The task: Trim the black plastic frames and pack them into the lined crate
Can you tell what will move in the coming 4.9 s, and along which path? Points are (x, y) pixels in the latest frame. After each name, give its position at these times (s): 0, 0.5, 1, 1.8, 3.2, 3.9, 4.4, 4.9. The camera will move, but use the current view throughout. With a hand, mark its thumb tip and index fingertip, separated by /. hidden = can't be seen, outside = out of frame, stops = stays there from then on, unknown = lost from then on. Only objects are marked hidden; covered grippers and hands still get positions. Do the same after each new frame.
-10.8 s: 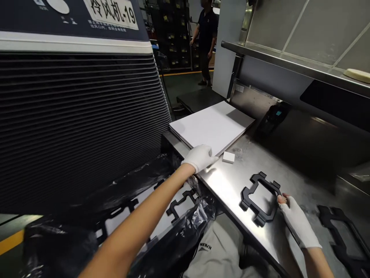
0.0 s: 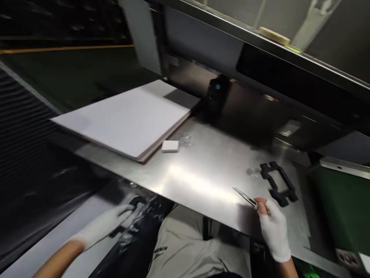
black plastic frame: (278, 183) (251, 181) (189, 263) (214, 264) (214, 262) (213, 260) (214, 259) (199, 273)
metal utility knife: (252, 202) (251, 199) (249, 199) outside outside outside outside outside
right hand: (259, 200)/(255, 199) (242, 208)/(245, 192) (252, 198)/(253, 199) outside outside outside outside outside

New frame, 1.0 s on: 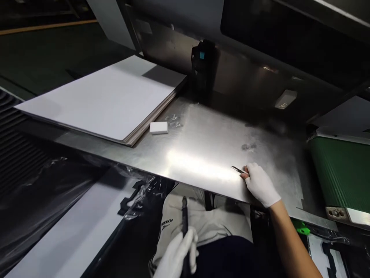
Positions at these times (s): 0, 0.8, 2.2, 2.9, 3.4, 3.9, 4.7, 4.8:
black plastic frame: (185, 228) (212, 227) (212, 226) (211, 225) (211, 223) (198, 235) (196, 239) (196, 239)
metal utility knife: (243, 172) (219, 247) (217, 249) (216, 246) (217, 245) (225, 263) (223, 269) (223, 269)
left hand: (193, 226)/(200, 245) (215, 256)/(216, 256) (214, 260)/(214, 259) (215, 256)/(215, 254) (214, 255)/(215, 253) (212, 256)/(205, 259) (212, 255)/(205, 267) (213, 255)/(205, 267)
right hand: (246, 171)/(246, 172) (214, 245)/(217, 257) (212, 248)/(216, 263) (212, 244)/(215, 259) (211, 243)/(215, 258) (222, 258)/outside (218, 267)/outside (218, 267)/outside

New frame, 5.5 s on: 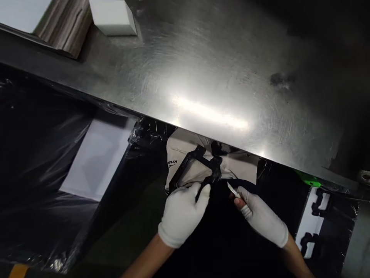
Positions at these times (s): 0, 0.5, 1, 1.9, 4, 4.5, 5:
black plastic frame: (194, 176) (215, 103) (214, 116) (196, 112) (327, 206) (333, 202) hidden
metal utility knife: (238, 196) (292, 154) (250, 145) (281, 119) (282, 111) stops
left hand: (206, 187)/(198, 203) (237, 92)/(248, 144) (265, 99)/(263, 132) (249, 88)/(218, 135) unknown
right hand: (233, 197)/(234, 207) (288, 155)/(281, 157) (252, 143)/(244, 138) (270, 115)/(264, 99) outside unknown

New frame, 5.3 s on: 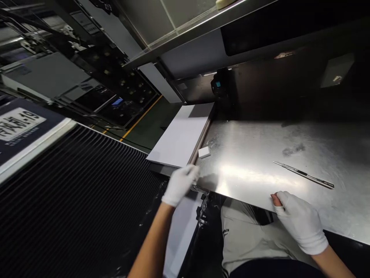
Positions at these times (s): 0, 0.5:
left hand: (200, 169)/(196, 180) (195, 166)/(182, 164)

